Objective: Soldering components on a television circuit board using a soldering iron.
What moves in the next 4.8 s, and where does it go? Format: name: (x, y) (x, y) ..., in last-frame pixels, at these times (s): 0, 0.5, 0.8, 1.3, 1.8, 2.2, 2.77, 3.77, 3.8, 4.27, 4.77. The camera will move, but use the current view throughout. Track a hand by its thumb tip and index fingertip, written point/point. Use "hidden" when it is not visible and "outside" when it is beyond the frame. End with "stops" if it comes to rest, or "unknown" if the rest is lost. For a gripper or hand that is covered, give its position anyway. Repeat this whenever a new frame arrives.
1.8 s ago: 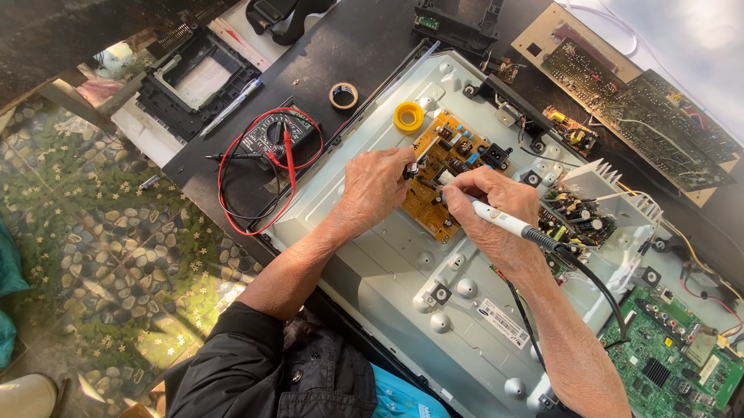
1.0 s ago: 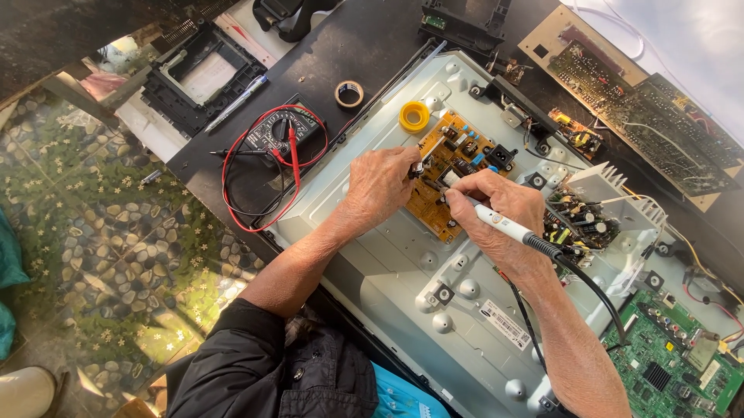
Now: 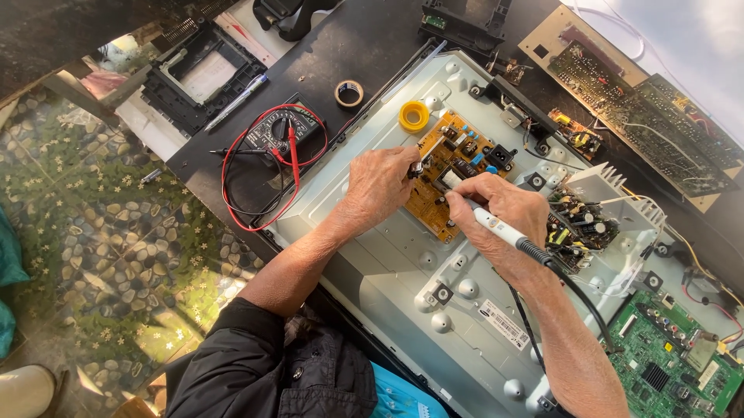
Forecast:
white and grey soldering iron: (496, 226) (496, 224) (501, 218) (498, 227) (498, 228) (494, 229) (492, 235) (488, 232) (488, 232) (491, 230) (531, 243)
right hand: (450, 189)/(453, 197) (448, 186)/(451, 193) (450, 183)/(453, 191) (441, 193)/(444, 198) (441, 194)/(446, 200) (439, 197)/(444, 202) (437, 203)/(441, 210) (435, 200)/(438, 205) (434, 201)/(438, 205) (436, 197)/(441, 201) (466, 205)/(469, 204)

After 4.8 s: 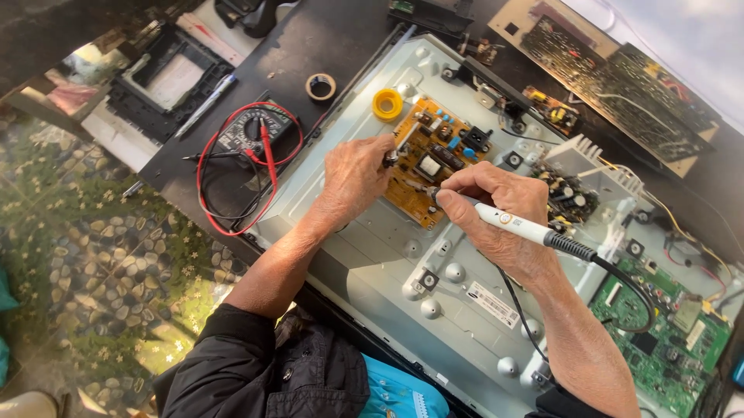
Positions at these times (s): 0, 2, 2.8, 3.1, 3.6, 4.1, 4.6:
white and grey soldering iron: (507, 221) (613, 357) (640, 368) (698, 376) (720, 369) (695, 359) (713, 352)
small yellow and black metal-tipped tool: (392, 156) hidden outside outside (510, 400) (503, 361) (491, 347)
right hand: (440, 188)/(444, 187) (592, 305)/(612, 299) (618, 314)/(634, 305) (670, 328)/(684, 315) (689, 341)/(665, 318) (654, 321)/(656, 306) (655, 307)/(654, 297)

